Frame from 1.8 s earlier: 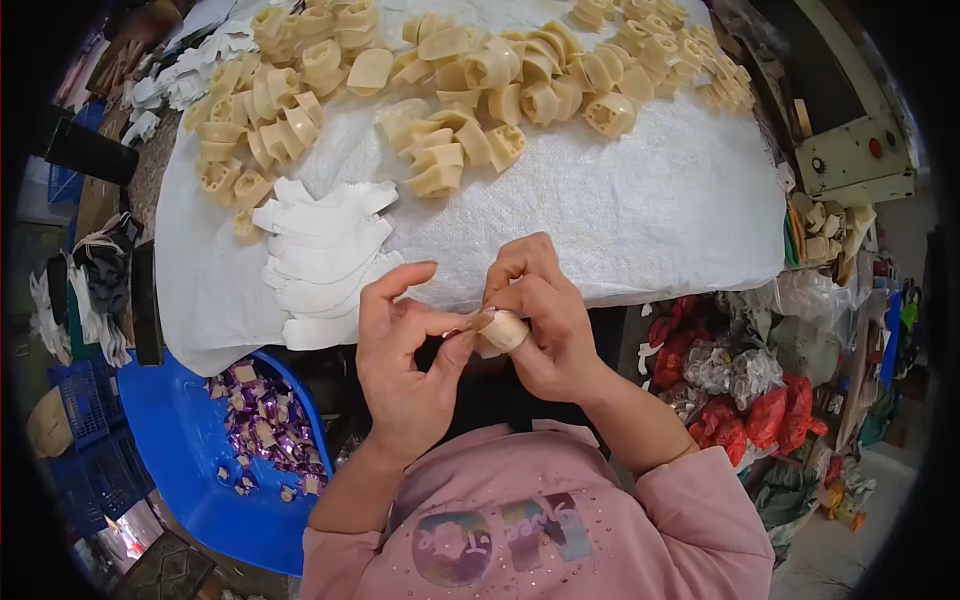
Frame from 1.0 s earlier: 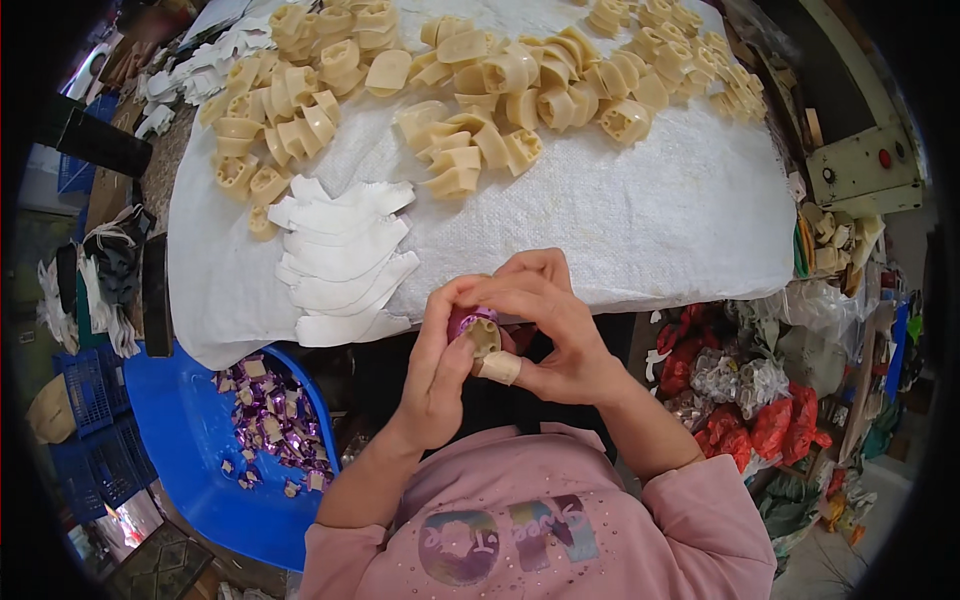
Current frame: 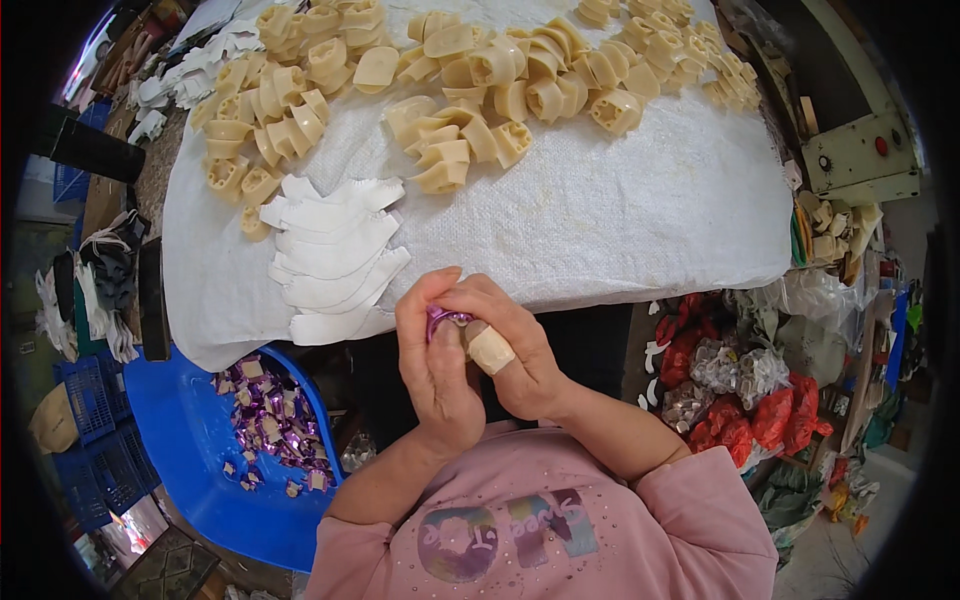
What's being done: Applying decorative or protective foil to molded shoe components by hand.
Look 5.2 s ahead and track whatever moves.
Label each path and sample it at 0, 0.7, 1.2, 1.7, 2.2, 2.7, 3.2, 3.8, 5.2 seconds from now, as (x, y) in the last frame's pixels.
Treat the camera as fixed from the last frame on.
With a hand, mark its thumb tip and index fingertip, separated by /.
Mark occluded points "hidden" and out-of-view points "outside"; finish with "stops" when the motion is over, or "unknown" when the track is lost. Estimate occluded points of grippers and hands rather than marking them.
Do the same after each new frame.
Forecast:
beige plastic heel with purple foil: (453, 325) (465, 314) (479, 344) (482, 339) (465, 317) (454, 325) (337, 337) hidden hidden
purple foil strip with white backing: (343, 325) (343, 325) (343, 325) (343, 325) (343, 325) (343, 325) (343, 325) (343, 325) (364, 324)
left hand: (438, 324)/(426, 262) (521, 376)/(422, 257) (483, 345)/(473, 296) (512, 336)/(473, 309) (490, 301)/(449, 294) (476, 346)/(467, 322) (331, 352)/(323, 337) (268, 381)/(247, 359) (336, 299)/(305, 279)
right hand: (469, 344)/(435, 296) (468, 327)/(473, 290) (493, 313)/(495, 318) (498, 310)/(480, 310) (482, 296)/(462, 279) (475, 339)/(455, 296) (405, 309)/(396, 277) (433, 228)/(396, 210) (342, 249)/(320, 242)

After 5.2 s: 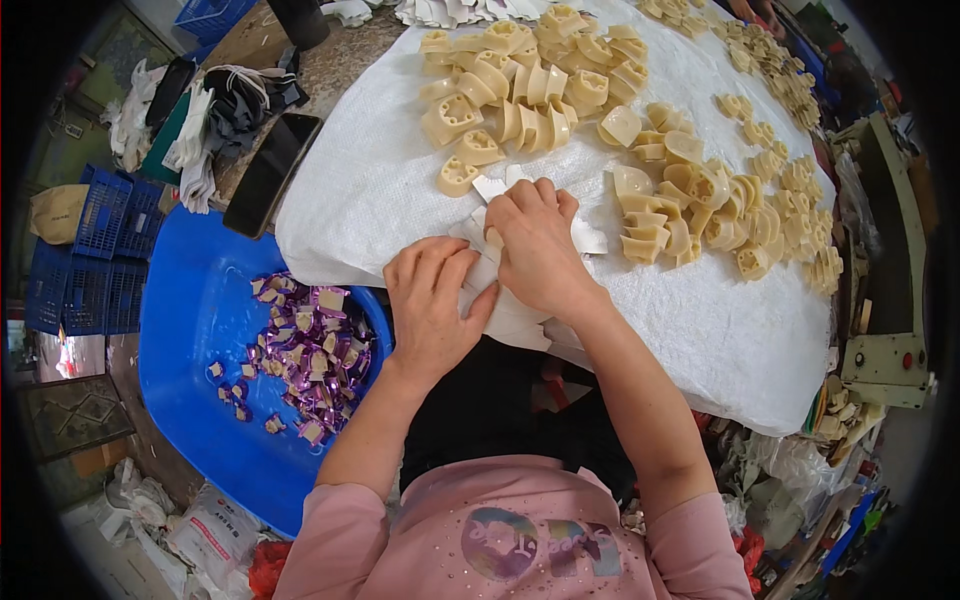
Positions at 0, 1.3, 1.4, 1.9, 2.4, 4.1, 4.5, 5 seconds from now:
beige plastic heel: (689, 249) (689, 249) (682, 246) (698, 309) (644, 384) (631, 372) (627, 381) (620, 350)
purple foil strip with white backing: (513, 325) (598, 329) (602, 336) (598, 321) (616, 343) (619, 364) (612, 366) (602, 371)
left hand: (482, 288)/(475, 256) (580, 321)/(598, 321) (583, 319)/(603, 323) (574, 309)/(595, 301) (598, 352)/(625, 337) (614, 367)/(617, 352) (634, 375)/(620, 365) (592, 363)/(604, 358)
right hand: (511, 248)/(498, 230) (685, 285)/(694, 248) (683, 273)/(690, 238) (701, 329)/(708, 294) (633, 379)/(672, 373) (621, 388)/(632, 375) (613, 398)/(621, 387) (620, 386)/(644, 371)

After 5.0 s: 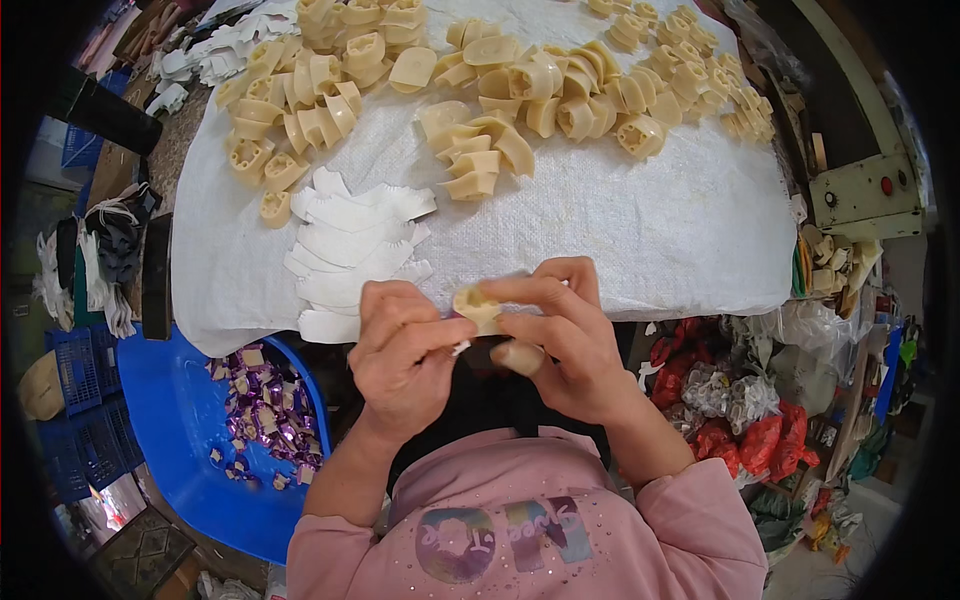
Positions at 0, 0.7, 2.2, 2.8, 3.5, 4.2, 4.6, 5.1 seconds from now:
beige plastic heel: (478, 309) (499, 334) (499, 313) (515, 321) (508, 347) (485, 325) (478, 314) (489, 307)
purple foil strip with white backing: (459, 342) (521, 321) (490, 315) (495, 321) (490, 331) (473, 320) (471, 293) (491, 310)
left hand: (466, 330)/(464, 325) (481, 351)/(484, 348) (499, 324)/(487, 307) (506, 355)/(503, 334) (483, 335)/(507, 274) (494, 337)/(461, 260) (385, 307)/(458, 231) (513, 337)/(476, 270)
right hand: (504, 346)/(510, 325) (547, 335)/(517, 317) (510, 318)/(511, 297) (520, 331)/(510, 265) (503, 313)/(484, 309) (502, 337)/(477, 284) (536, 299)/(498, 256) (512, 310)/(505, 298)

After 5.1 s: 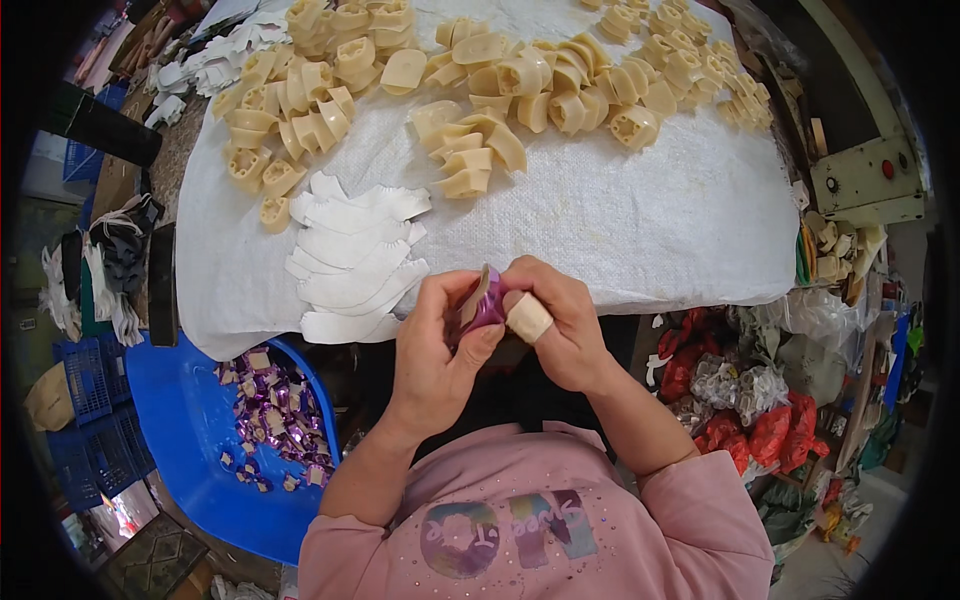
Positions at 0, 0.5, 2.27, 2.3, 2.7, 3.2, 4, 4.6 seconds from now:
beige plastic heel: (482, 303) (495, 331) (493, 328) (493, 329) (503, 326) (503, 320) (471, 309) (324, 343)
purple foil strip with white backing: (485, 306) (490, 347) (504, 320) (504, 322) (512, 326) (512, 322) (469, 303) (323, 335)
left hand: (507, 331)/(469, 267) (513, 346)/(490, 299) (509, 327)/(485, 288) (507, 326)/(480, 286) (511, 329)/(495, 284) (509, 317)/(496, 278) (445, 340)/(487, 314) (320, 354)/(313, 334)
right hand: (505, 305)/(498, 294) (505, 299)/(508, 302) (525, 279)/(491, 286) (524, 277)/(490, 289) (525, 280)/(504, 301) (524, 281)/(497, 293) (483, 323)/(470, 293) (480, 576)/(429, 559)

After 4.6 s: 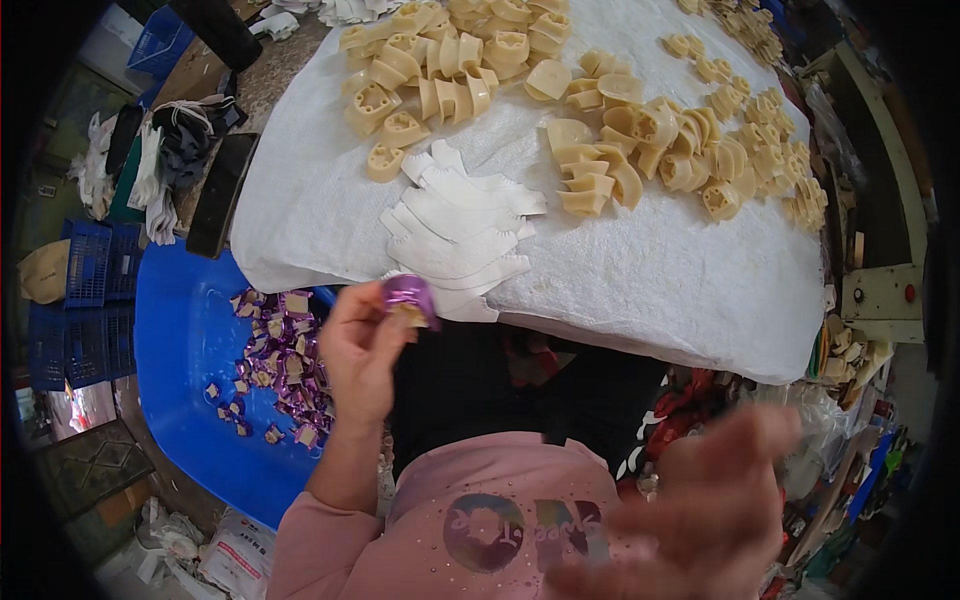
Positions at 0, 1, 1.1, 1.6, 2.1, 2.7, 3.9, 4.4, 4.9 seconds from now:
purple foil strip with white backing: hidden hidden hidden hidden hidden (454, 311) (454, 310) (530, 218) (610, 255)
left hand: (402, 312)/(397, 289) (404, 293)/(375, 242) (416, 285)/(375, 233) (418, 284)/(387, 238) (412, 307)/(379, 285) (434, 291)/(433, 280) (437, 272)/(428, 276) (416, 275)/(410, 281) (449, 306)/(405, 258)
right hand: (578, 555)/(576, 527) (447, 254)/(435, 246) (429, 253)/(422, 244) (445, 253)/(430, 237) (517, 269)/(483, 242) (478, 294)/(466, 271) (466, 281)/(470, 270) (554, 223)/(550, 213) (609, 285)/(622, 262)

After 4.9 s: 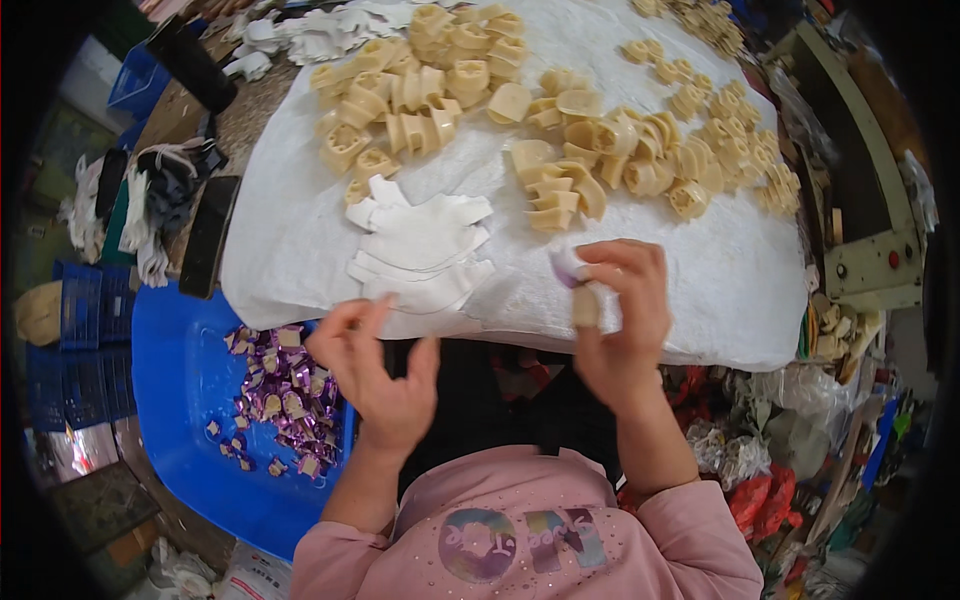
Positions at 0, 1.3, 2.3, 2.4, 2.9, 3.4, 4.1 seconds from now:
beige plastic heel: (591, 198) (613, 259) (567, 349) (567, 349) (554, 344) (553, 326) (561, 343)
purple foil strip with white backing: (569, 268) (502, 301) (527, 317) (527, 318) (508, 329) (518, 328) (532, 348)
left hand: (423, 334)/(376, 294) (466, 299)/(498, 274) (508, 327)/(544, 304) (511, 328)/(544, 304) (506, 339)/(531, 316) (509, 330)/(513, 321) (531, 347)/(536, 326)
right hand: (572, 297)/(580, 274) (616, 276)/(619, 235) (563, 348)/(585, 336) (563, 348)/(585, 337) (562, 343)/(576, 328) (566, 352)/(566, 339) (555, 360)/(559, 347)

